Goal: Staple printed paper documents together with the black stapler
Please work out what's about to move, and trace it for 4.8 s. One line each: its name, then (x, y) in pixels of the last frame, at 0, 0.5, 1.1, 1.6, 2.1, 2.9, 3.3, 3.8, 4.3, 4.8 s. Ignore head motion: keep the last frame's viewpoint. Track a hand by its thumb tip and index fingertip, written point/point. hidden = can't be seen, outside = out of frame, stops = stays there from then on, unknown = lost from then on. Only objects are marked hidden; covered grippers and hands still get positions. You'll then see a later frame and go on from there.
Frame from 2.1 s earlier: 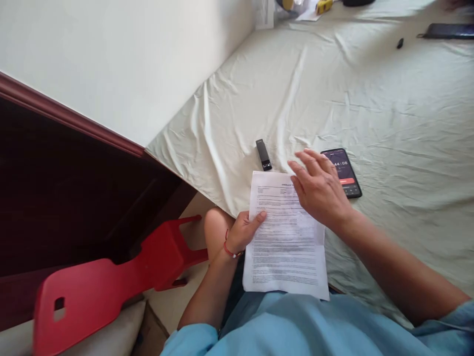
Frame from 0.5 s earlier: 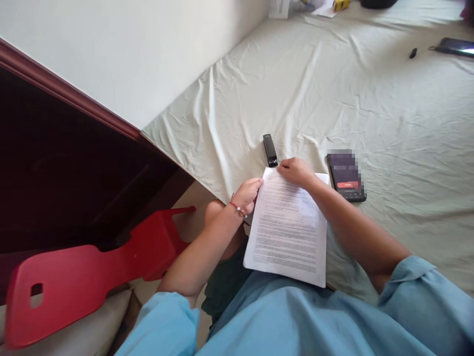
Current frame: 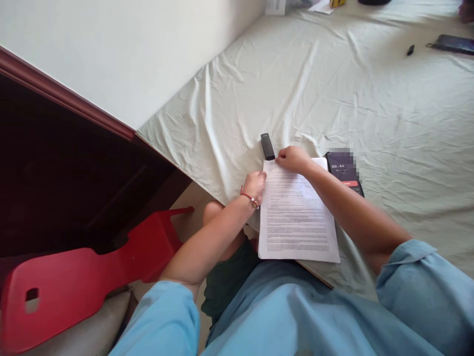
stack of printed paper documents: (298, 209) (298, 208) (292, 208) (286, 212) (284, 217) (282, 210) (285, 199) (288, 192) (275, 179) (275, 182)
left hand: (267, 174)/(269, 177) (267, 174)/(269, 177) (263, 174)/(261, 178) (260, 172)/(259, 178) (258, 176)/(258, 183) (243, 180)/(246, 187) (249, 186)/(250, 190) (256, 203)/(259, 203) (249, 200)/(250, 205) (249, 198)/(249, 208)
right hand: (279, 159)/(279, 164) (278, 158)/(277, 158) (267, 150)/(262, 148) (270, 152)/(263, 156) (278, 156)/(268, 147) (300, 188)/(304, 177) (313, 183)/(307, 184) (318, 178)/(311, 178) (309, 183)/(310, 188) (306, 185)/(307, 191)

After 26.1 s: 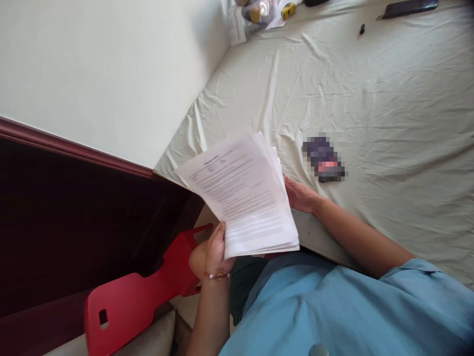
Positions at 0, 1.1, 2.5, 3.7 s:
stack of printed paper documents: (248, 196) (275, 217) (289, 222) (287, 214)
left hand: (227, 221)/(232, 220) (251, 204)/(252, 200) (251, 186)/(261, 195) (256, 184)/(255, 185)
right hand: (281, 175)/(267, 187) (288, 177)/(288, 155) (253, 179)/(260, 185) (261, 169)/(262, 173)

